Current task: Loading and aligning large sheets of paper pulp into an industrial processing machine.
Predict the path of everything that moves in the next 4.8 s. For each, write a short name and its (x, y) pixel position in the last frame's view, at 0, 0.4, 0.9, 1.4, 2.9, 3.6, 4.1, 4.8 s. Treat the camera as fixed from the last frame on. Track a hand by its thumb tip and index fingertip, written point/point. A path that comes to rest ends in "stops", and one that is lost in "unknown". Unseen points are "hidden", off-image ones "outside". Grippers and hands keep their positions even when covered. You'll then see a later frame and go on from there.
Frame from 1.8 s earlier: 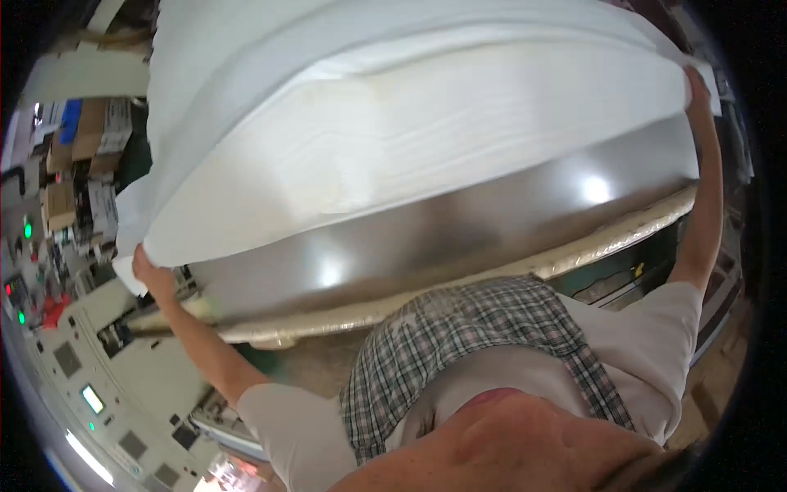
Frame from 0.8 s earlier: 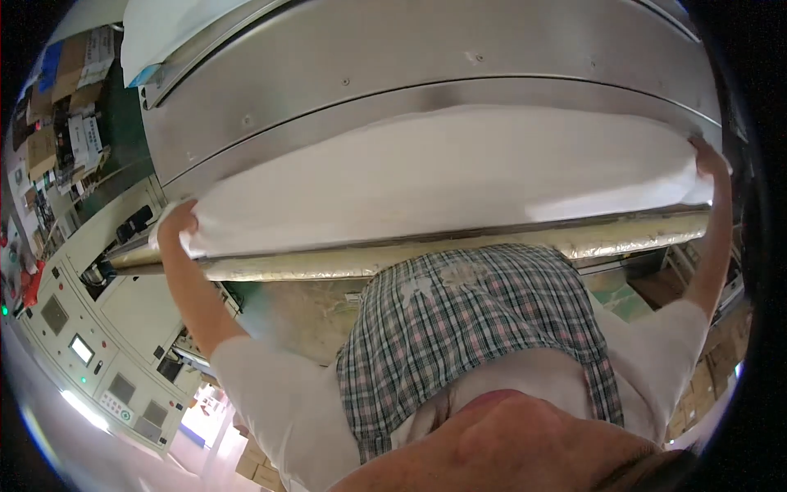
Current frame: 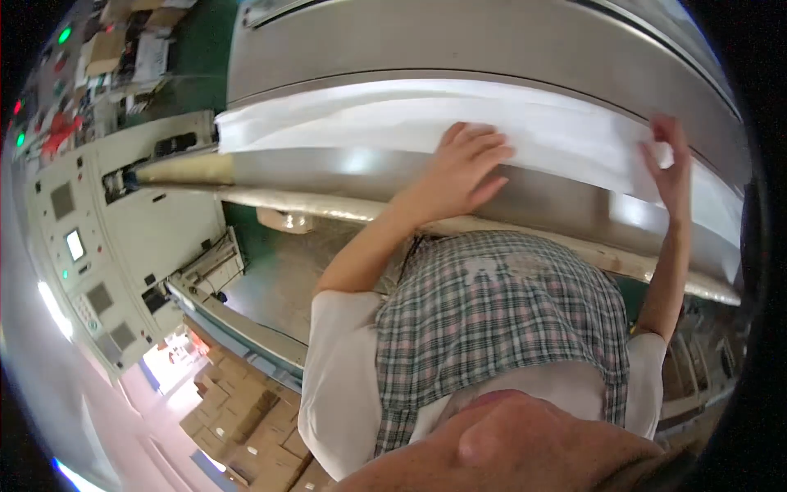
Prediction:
long white paper stack: (492, 125) (425, 116) (424, 117) (441, 144) (508, 107) (424, 150) (301, 151) (112, 140)
left hand: (493, 182)/(504, 154) (327, 136)/(313, 120) (230, 106)/(226, 102) (279, 125)/(281, 124) (289, 116)/(283, 109) (420, 124)/(438, 106) (341, 142)/(355, 130) (288, 100)/(292, 94)
right hand: (650, 147)/(656, 124) (469, 126)/(458, 105) (356, 132)/(340, 123) (480, 150)/(469, 120) (688, 138)/(686, 130) (502, 155)/(503, 128) (537, 195)/(545, 183) (573, 197)/(577, 196)

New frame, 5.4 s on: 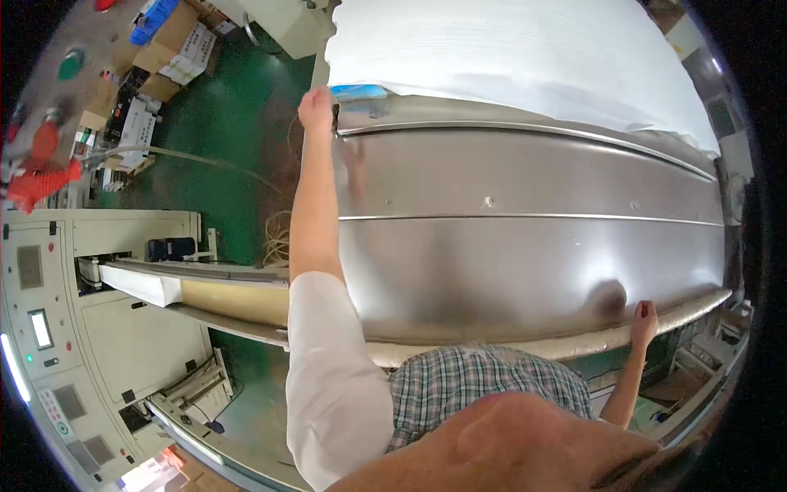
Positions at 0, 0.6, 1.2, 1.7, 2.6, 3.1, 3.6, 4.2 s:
long white paper stack: hidden (518, 83) (523, 94) (541, 86) (603, 106) (606, 107) (615, 117) (617, 180)
left hand: (323, 90)/(322, 92) (321, 64)/(326, 62) (431, 72)/(411, 51) (444, 104)/(435, 61) (380, 116)/(371, 79) (359, 120)/(358, 85) (357, 114)/(359, 83) (371, 143)/(371, 107)
right hand: (642, 303)/(642, 305) (643, 311)/(642, 313) (642, 306)/(642, 307) (550, 112)/(549, 101) (688, 150)/(678, 114) (702, 154)/(697, 132) (702, 141)/(702, 131) (729, 221)/(732, 205)

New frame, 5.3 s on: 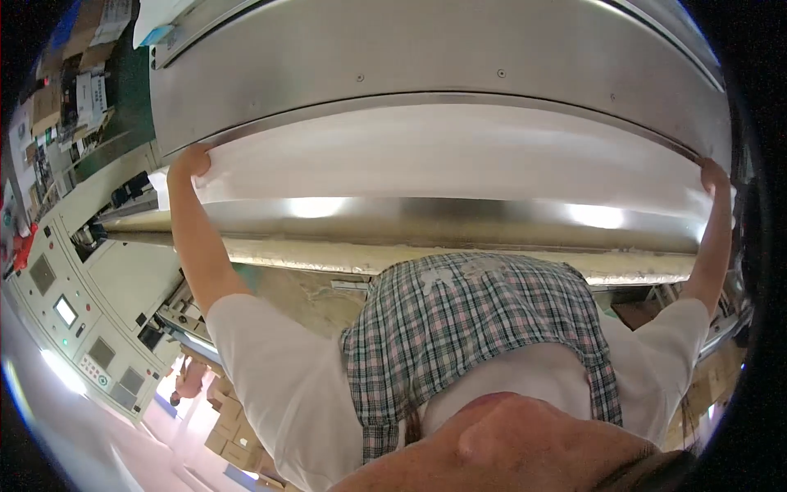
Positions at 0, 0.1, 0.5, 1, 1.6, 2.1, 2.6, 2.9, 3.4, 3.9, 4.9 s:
long white paper stack: (455, 151) (399, 167) (404, 165) (315, 144) (281, 136) (257, 146) (313, 146) (299, 168) (404, 127) (526, 262) (443, 177)
left hand: (198, 170)/(211, 157) (218, 150)/(229, 137) (379, 213)/(386, 198) (238, 155)/(222, 147) (214, 174)/(220, 173) (219, 171)/(224, 173) (173, 187)/(171, 183) (222, 130)/(224, 131) (201, 160)/(199, 158) (257, 138)/(249, 128) (255, 168)/(234, 155)
right hand: (699, 165)/(691, 154) (724, 188)/(718, 176) (566, 177)/(553, 131) (371, 152)/(330, 141) (190, 151)/(187, 134) (191, 172)/(206, 156) (190, 177)/(185, 159) (313, 193)/(297, 172) (551, 146)/(536, 115) (729, 193)/(740, 195) (672, 175)/(672, 153)

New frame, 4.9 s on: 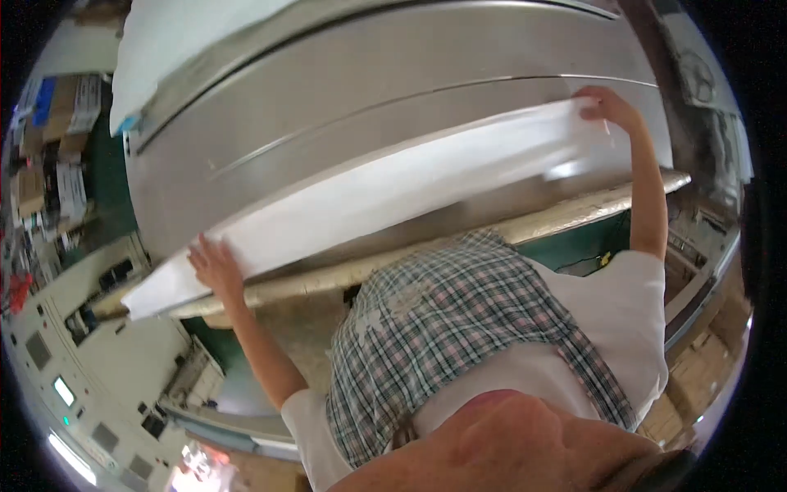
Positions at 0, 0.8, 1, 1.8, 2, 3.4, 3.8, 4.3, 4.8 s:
long white paper stack: (387, 191) (300, 243) (283, 251) (193, 273) (81, 377) stops
left hand: (226, 243)/(205, 234) (265, 257)/(259, 245) (246, 273)/(231, 267) (245, 265)/(237, 257) (266, 273)/(259, 266) (124, 401)/(104, 406) (172, 491)/outside unknown
right hand: (582, 115)/(576, 99) (477, 190)/(449, 169) (504, 166)/(490, 151) (284, 212)/(291, 206) (281, 153)/(283, 150) (386, 87)/(392, 69) (385, 88)/(390, 75) (381, 90)/(385, 75) (378, 95)/(385, 79)

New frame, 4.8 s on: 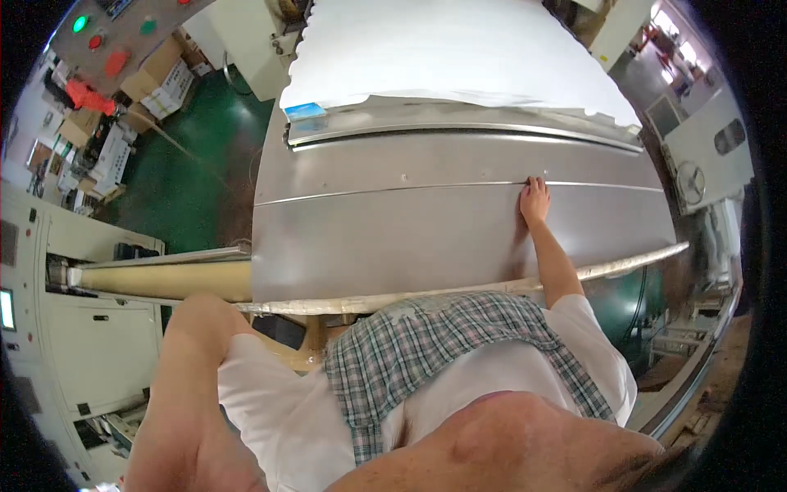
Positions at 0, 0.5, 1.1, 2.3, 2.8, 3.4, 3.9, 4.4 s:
right hand: (527, 187)/(532, 178) (526, 197)/(528, 188) (525, 200)/(527, 188) (525, 200)/(528, 187) (526, 200)/(529, 187) (529, 199)/(532, 187) (526, 198)/(528, 186) (530, 206)/(531, 194)

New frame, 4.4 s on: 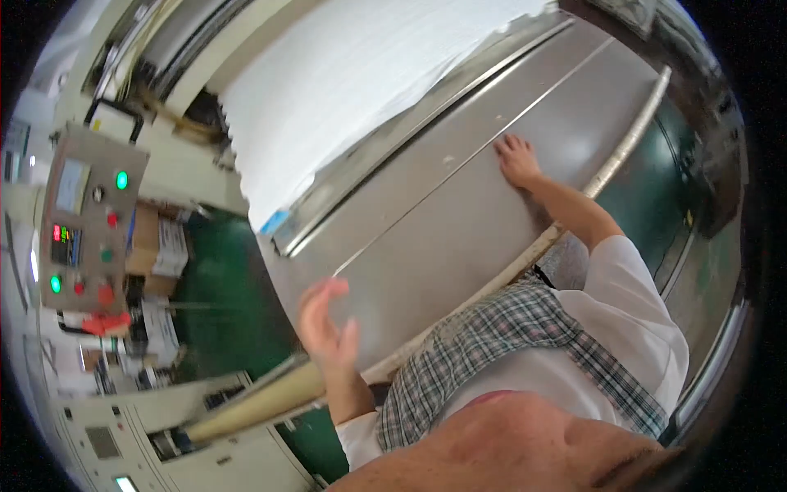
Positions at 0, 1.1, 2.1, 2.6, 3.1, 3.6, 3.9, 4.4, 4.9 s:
left hand: (343, 306)/(324, 291) (431, 385)/(433, 381) (430, 396)/(455, 388) (412, 386)/(413, 381) (382, 331)/(367, 321) (312, 414)/(306, 414) (369, 385)/(356, 401) stops
right hand: (504, 158)/(497, 146) (508, 251)/(500, 246) (511, 258)/(494, 252) (540, 262)/(525, 260) (510, 157)/(504, 143) (529, 131)/(528, 118) (523, 126)/(520, 116) stops

